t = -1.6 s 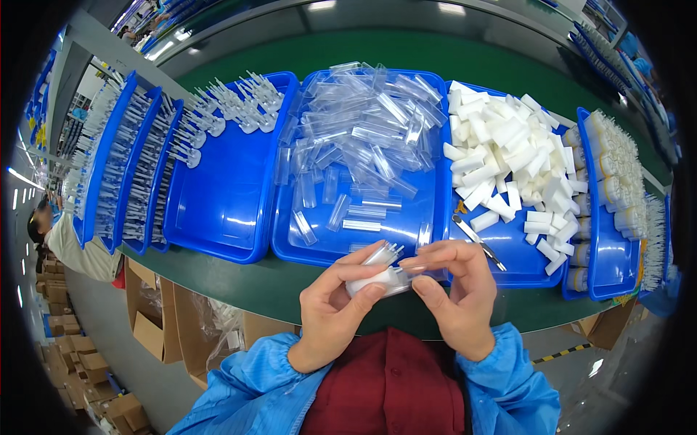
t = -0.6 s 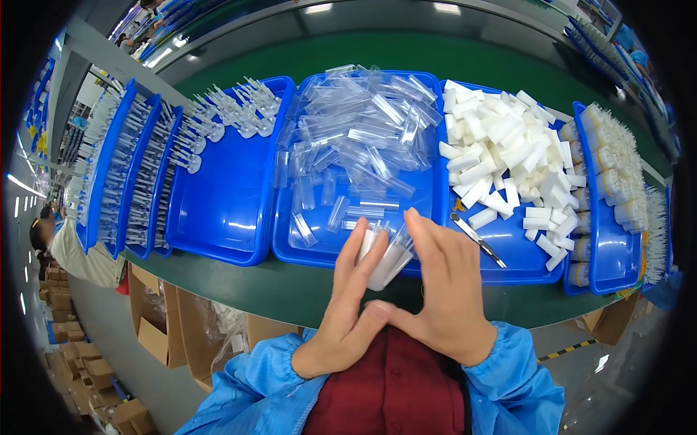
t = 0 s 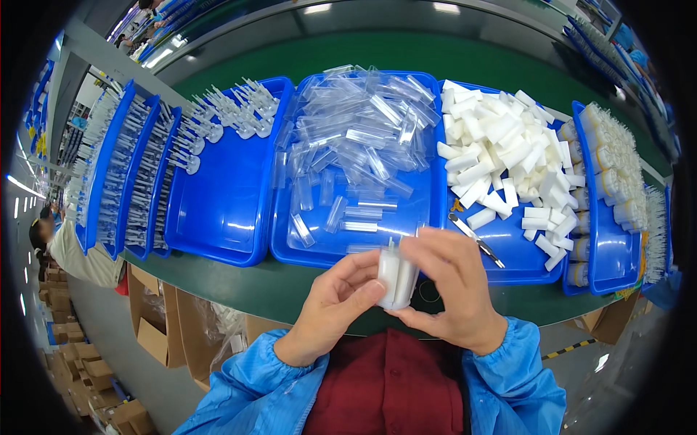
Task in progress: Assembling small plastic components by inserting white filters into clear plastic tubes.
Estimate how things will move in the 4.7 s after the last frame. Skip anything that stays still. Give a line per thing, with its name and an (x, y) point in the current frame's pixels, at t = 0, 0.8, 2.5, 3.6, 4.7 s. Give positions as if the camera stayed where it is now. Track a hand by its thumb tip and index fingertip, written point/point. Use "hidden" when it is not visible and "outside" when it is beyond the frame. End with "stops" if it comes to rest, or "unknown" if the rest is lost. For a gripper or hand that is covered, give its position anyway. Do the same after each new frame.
bundle of white filters in clear tubes: (396, 278) (346, 272) (385, 301) (378, 284) (421, 296)
yellow rubber band: (429, 289) (429, 289) (428, 299) (408, 321) (421, 300)
left hand: (380, 284)/(388, 253) (388, 295)/(374, 266) (418, 325)/(402, 300) (406, 318)/(415, 289) (414, 330)/(408, 259)
right hand: (399, 301)/(408, 251) (461, 266)/(461, 257) (444, 305)/(460, 277) (430, 375)/(417, 363) (408, 329)/(422, 295)

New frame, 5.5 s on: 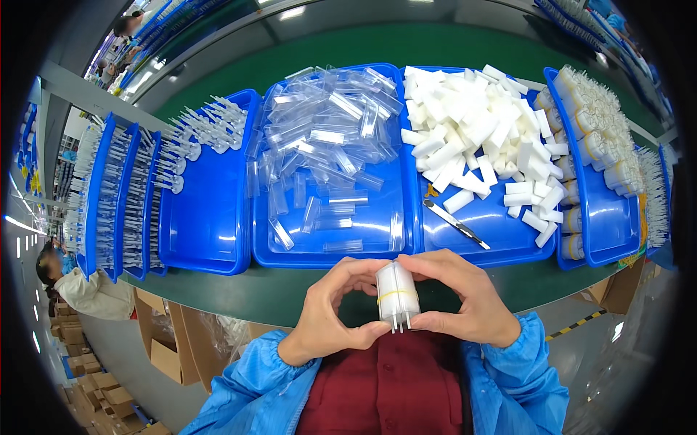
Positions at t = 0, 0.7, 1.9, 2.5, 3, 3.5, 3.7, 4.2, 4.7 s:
bundle of white filters in clear tubes: (397, 294) (411, 291) (518, 238) (605, 176) stops
yellow rubber band: (397, 293) (411, 290) (516, 239) hidden hidden hidden hidden hidden hidden
gray plastic base with prongs: (219, 142) (219, 142) (219, 142) (219, 142) (219, 142) (219, 142) (215, 138) (215, 186) (367, 293)
white filter: hidden hidden hidden hidden hidden hidden hidden (467, 190) (426, 213)
left hand: (390, 327)/(385, 262) (396, 323)/(403, 258) (408, 312)/(401, 242) (355, 269)/(357, 242) (217, 238)/(215, 227) (226, 179)/(225, 170) (226, 156)/(224, 145) (224, 200)/(217, 188) (363, 310)/(368, 295)
right hand: (408, 327)/(405, 260) (411, 308)/(418, 237) (521, 256)/(544, 210) (614, 201)/(632, 182) (483, 187)/(472, 175) (477, 216)/(463, 202) (482, 223)/(463, 202) (481, 212)/(465, 196) (430, 217)/(430, 188)

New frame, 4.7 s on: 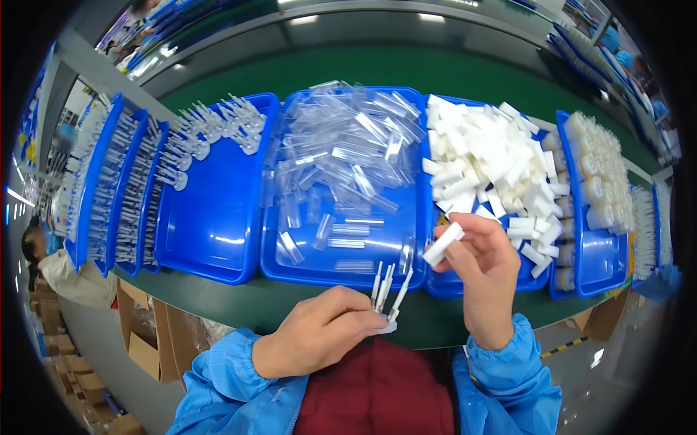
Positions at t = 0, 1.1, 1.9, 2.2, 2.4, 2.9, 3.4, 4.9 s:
gray plastic base with prongs: (383, 315) (395, 285) (408, 305) (408, 304) (406, 304) (406, 295) (414, 309) (410, 298)
white filter: (443, 244) (403, 269) (424, 292) (429, 295) hidden hidden hidden hidden
white filter: hidden hidden (465, 248) (428, 281) (416, 296) (413, 278) hidden hidden
white filter: hidden hidden hidden hidden hidden (482, 224) (444, 254) hidden
left hand: (373, 330)/(382, 316) (382, 299)/(388, 293) (391, 333)/(414, 316) (389, 328)/(412, 312) (387, 310)/(401, 297) (386, 310)/(410, 300) (393, 329)/(420, 319) (391, 314)/(417, 298)
right hand: (447, 248)/(448, 220) (466, 246)/(469, 231) (468, 250)/(471, 226) (442, 276)/(439, 260) (432, 292)/(421, 276) (489, 232)/(487, 215) (455, 248)/(456, 233) (420, 293)/(424, 273)

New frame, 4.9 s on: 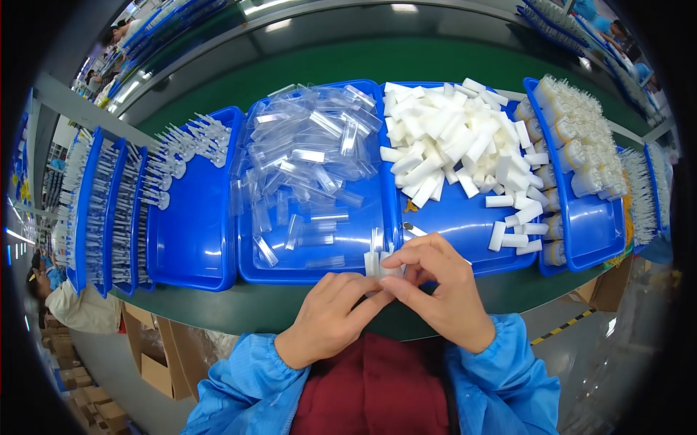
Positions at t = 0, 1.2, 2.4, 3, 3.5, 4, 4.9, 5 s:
gray plastic base with prongs: (383, 288) (385, 302) (386, 297) (389, 306) (371, 301) (282, 272) (344, 285) (347, 287)
clear plastic tube: hidden hidden hidden (377, 245) (377, 245) (386, 251) (405, 265) (404, 268)
left hand: (369, 306)/(391, 288) (373, 311)/(379, 299) (368, 305)/(380, 300) (371, 301)/(383, 277) (370, 299)/(381, 271) (284, 276)/(284, 250) (347, 287)/(358, 267) (349, 287)/(360, 268)
right hand: (390, 282)/(392, 262) (435, 257)/(432, 234) (402, 280)/(392, 261) (409, 297)/(414, 279) (395, 308)/(394, 296) (350, 260)/(337, 251) (388, 266)/(415, 245) (389, 269)/(416, 249)

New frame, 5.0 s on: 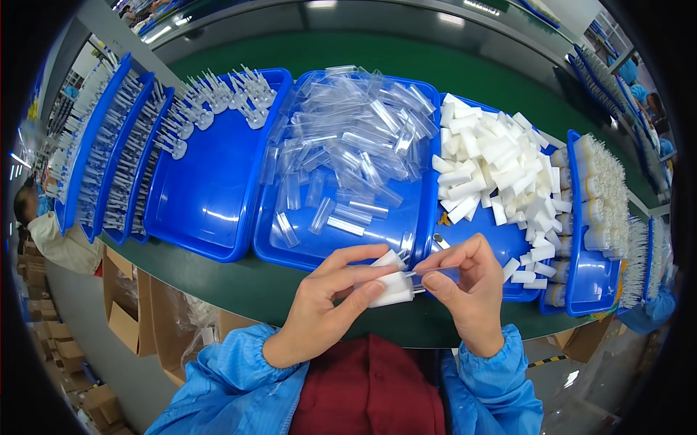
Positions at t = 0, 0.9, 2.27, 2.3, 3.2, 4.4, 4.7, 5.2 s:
gray plastic base with prongs: (374, 286) (380, 283) (340, 269) (338, 272) (362, 282) (376, 303) (356, 298) (327, 269)
clear plastic tube: (431, 278) (412, 277) hidden hidden hidden hidden hidden hidden
clear plastic tube: hidden hidden (392, 233) (403, 228) (408, 280) (402, 309) hidden hidden
left hand: (377, 287)/(391, 269) (388, 292)/(397, 269) (342, 284)/(347, 254) (342, 285)/(347, 256) (371, 294)/(377, 275) (371, 314)/(378, 282) (363, 311)/(374, 280) (338, 280)/(342, 253)
right hand: (421, 277)/(450, 262) (410, 281)/(436, 263) (404, 247)/(399, 219) (404, 242)/(403, 210) (403, 292)/(422, 264) (398, 324)/(410, 288) (382, 318)/(386, 288) (371, 211)/(368, 179)

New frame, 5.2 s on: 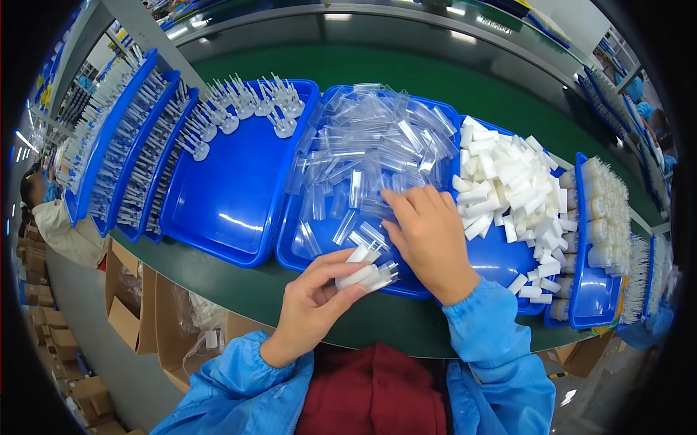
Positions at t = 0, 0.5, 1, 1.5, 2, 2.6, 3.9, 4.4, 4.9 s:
gray plastic base with prongs: (348, 279) (371, 285) (376, 292) (390, 295) (398, 302) (359, 284) (380, 292) (388, 288) (399, 299)
clear plastic tube: hidden (433, 275) (425, 296) (411, 298) hidden hidden hidden hidden hidden
clear plastic tube: hidden (399, 232) (399, 232) (399, 232) (399, 232) (396, 232) (433, 295) (425, 289) (429, 304)
left hand: (358, 289)/(363, 264) (382, 298)/(392, 271) (389, 301)/(397, 281) (399, 313)/(413, 283) (398, 316)/(399, 279) (365, 299)/(371, 272) (388, 307)/(396, 288) (392, 306)/(400, 279) (397, 317)/(390, 280)
right hand: (390, 225)/(390, 194) (421, 277)/(444, 249) (413, 301)/(442, 280) (425, 296)/(447, 271) (417, 318)/(436, 284) (408, 246)/(408, 220) (417, 301)/(447, 277) (424, 294)/(451, 268) (415, 314)/(441, 283)

